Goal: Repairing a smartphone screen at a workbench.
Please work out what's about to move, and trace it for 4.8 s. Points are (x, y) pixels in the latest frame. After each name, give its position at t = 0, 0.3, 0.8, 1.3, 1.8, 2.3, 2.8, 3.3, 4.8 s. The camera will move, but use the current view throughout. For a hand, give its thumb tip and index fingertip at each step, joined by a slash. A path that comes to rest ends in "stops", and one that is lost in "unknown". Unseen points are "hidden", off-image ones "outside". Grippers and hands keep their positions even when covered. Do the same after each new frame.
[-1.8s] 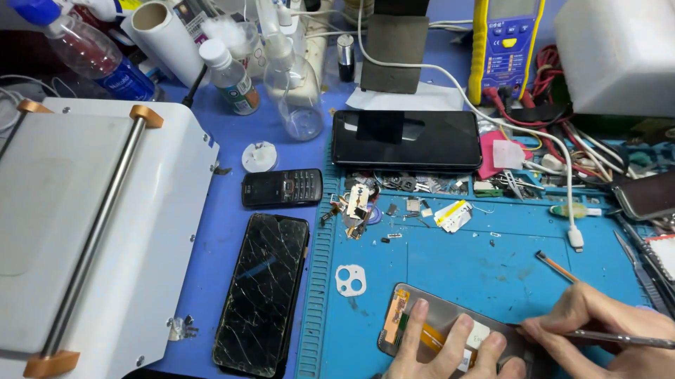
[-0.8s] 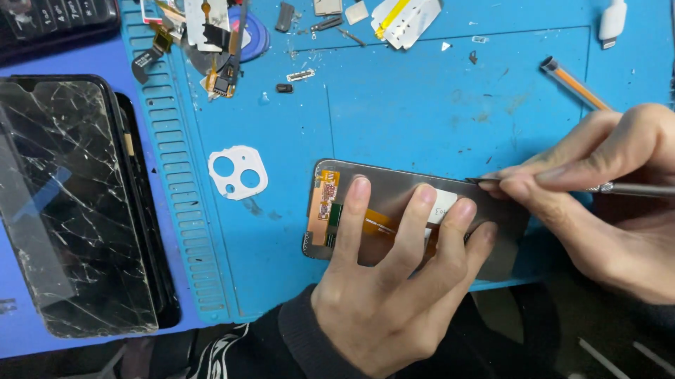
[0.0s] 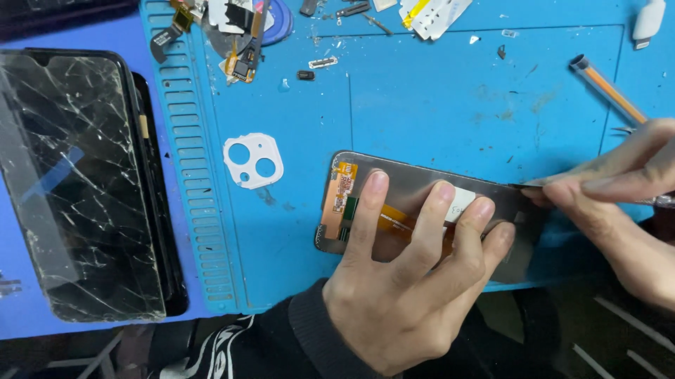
metal precision craft knife: (656, 200) (638, 197) (637, 199) (651, 198) (636, 195) (627, 191) (632, 196) (640, 200) (624, 203)
left hand: (468, 251)/(496, 223) (471, 251)/(487, 227) (467, 256)/(486, 229) (472, 267)/(492, 228) (468, 268)/(488, 231) (468, 270)/(488, 228) (462, 264)/(486, 233) (468, 266)/(486, 231) (467, 285)/(492, 233)
right hand: (558, 193)/(545, 198) (553, 177)/(579, 173) (552, 186)/(550, 202) (559, 187)/(552, 198) (552, 182)/(567, 178) (536, 176)/(555, 182) (542, 179)/(565, 189) (556, 180)/(561, 208) (533, 183)/(577, 191)

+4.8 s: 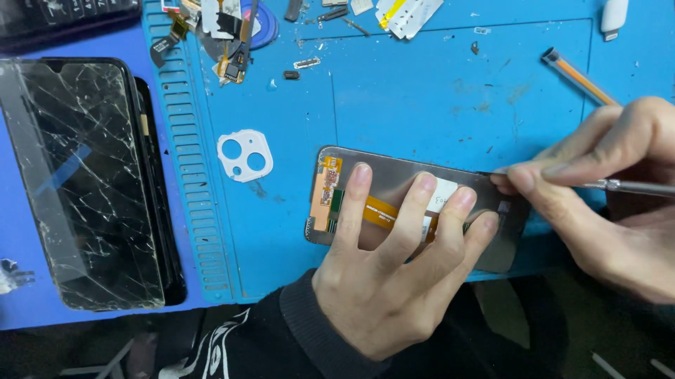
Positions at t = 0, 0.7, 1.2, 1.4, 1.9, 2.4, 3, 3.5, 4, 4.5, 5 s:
metal precision craft knife: (612, 184) (619, 189) (634, 180) (616, 185) (628, 196) (611, 185) (617, 184) (611, 182) (590, 174) (597, 172) (586, 167)
left hand: (459, 265)/(483, 215) (467, 262)/(487, 214) (465, 267)/(488, 218) (463, 265)/(485, 216) (464, 263)/(486, 214) (466, 258)/(483, 215) (466, 250)/(485, 214) (462, 252)/(482, 218) (461, 254)/(476, 210) (449, 247)/(469, 205) (436, 249)/(451, 202)
right hand: (524, 168)/(567, 175) (527, 169)/(569, 170) (543, 169)/(558, 180) (526, 164)/(565, 164) (539, 173)/(572, 169) (523, 166)/(570, 161) (532, 165)/(557, 172) (523, 161)/(553, 166) (503, 160)/(547, 154) (510, 162)/(519, 180) (495, 162)/(501, 177)

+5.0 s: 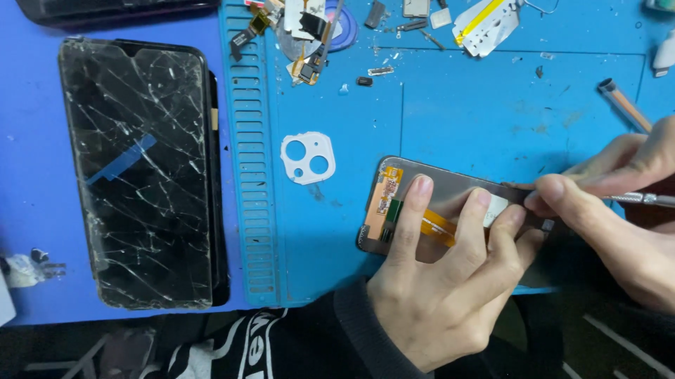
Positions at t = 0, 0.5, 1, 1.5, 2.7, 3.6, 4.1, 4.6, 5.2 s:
metal precision craft knife: (639, 198) (614, 192) (612, 184) (599, 185) (607, 190) (615, 188) (617, 189) (611, 189) (633, 190)
left hand: (494, 268)/(511, 222) (488, 277)/(498, 230) (490, 271)/(510, 223) (487, 270)/(496, 231) (499, 273)/(507, 233) (499, 271)/(516, 221) (499, 273)/(511, 233) (499, 270)/(513, 232) (507, 267)/(524, 233)
right hand: (541, 185)/(551, 201) (528, 179)/(550, 191) (527, 166)/(562, 162) (513, 168)/(550, 161) (517, 166)/(567, 170) (524, 177)/(572, 183) (530, 179)/(577, 186) (518, 178)/(571, 185) (537, 186)/(587, 194)

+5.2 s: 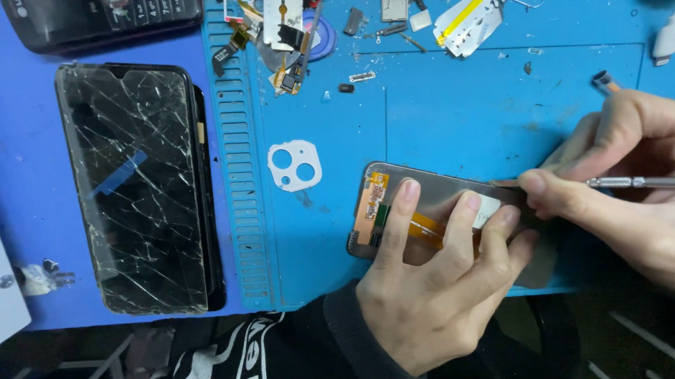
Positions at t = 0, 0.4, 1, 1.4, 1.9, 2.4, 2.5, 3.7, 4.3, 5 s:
metal precision craft knife: (624, 182) (578, 174) (593, 177) (571, 176) (595, 181) (613, 186) (616, 191) (608, 193) (628, 197) (608, 194)
left hand: (495, 262)/(511, 229) (489, 273)/(502, 227) (486, 268)/(497, 223) (493, 271)/(504, 225) (496, 272)/(517, 226) (499, 275)/(519, 236) (498, 278)/(520, 230) (498, 274)/(518, 231) (498, 272)/(516, 233) (496, 280)/(515, 233)
right hand: (528, 181)/(578, 187) (484, 166)/(532, 174) (504, 166)/(552, 170) (479, 169)/(528, 177) (500, 173)/(548, 178) (516, 183)/(560, 192) (519, 183)/(563, 195) (515, 183)/(558, 192) (532, 191)/(580, 195) (511, 186)/(551, 195)

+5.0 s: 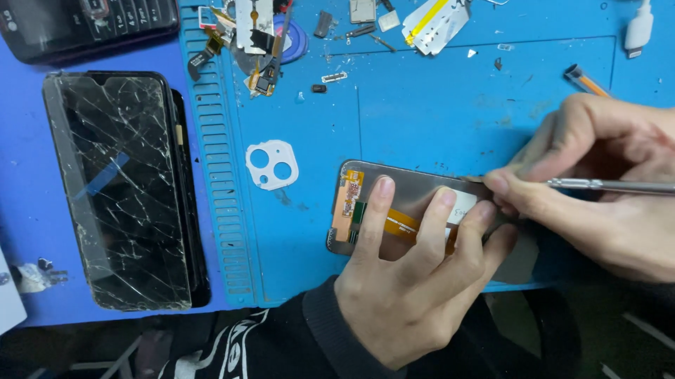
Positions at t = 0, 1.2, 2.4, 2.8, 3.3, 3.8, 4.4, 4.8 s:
metal precision craft knife: (593, 184) (593, 183) (622, 193) (632, 197) (572, 176) (517, 161) (544, 164) (541, 169)
left hand: (482, 271)/(499, 224) (482, 270)/(502, 225) (478, 274)/(500, 230) (480, 266)/(500, 230) (470, 264)/(485, 221) (457, 273)/(459, 231) (456, 265)/(462, 221) (453, 269)/(456, 227)
right hand: (499, 179)/(537, 187) (503, 177)/(543, 183) (526, 183)/(575, 186) (535, 185)/(580, 194) (480, 170)/(526, 174) (434, 160)/(481, 166) (464, 162)/(505, 160) (456, 163)/(498, 162)

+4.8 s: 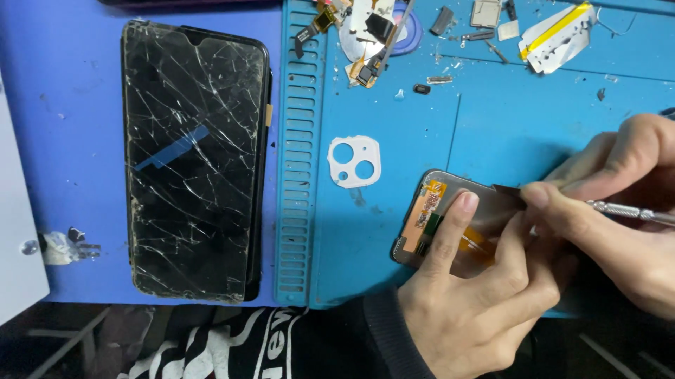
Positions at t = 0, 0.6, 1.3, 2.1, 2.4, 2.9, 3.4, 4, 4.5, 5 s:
phone display panel with orange flex cable: (491, 244) (489, 242) (488, 242) (489, 245) (488, 246) (488, 245) (525, 257) (528, 276) (511, 263) (516, 265)
metal precision craft knife: (629, 212) (612, 201) (606, 205) (621, 213) (620, 221) (626, 219) outside outside (667, 233) outside
left hand: (513, 298)/(520, 255) (518, 298)/(526, 254) (515, 305)/(521, 264) (522, 300)/(526, 260) (525, 301)/(534, 255) (523, 301)/(540, 256) (559, 334)/(595, 279) (550, 320)/(577, 273) (531, 277)/(536, 247) (527, 281)/(537, 244)
right hand: (528, 190)/(579, 196) (518, 181)/(570, 186) (513, 184)/(562, 188) (520, 190)/(573, 201) (524, 200)/(571, 211) (529, 196)/(572, 208) (613, 230)/(613, 237) (594, 229)/(635, 220) (585, 216)/(581, 222) (584, 222)/(561, 217)

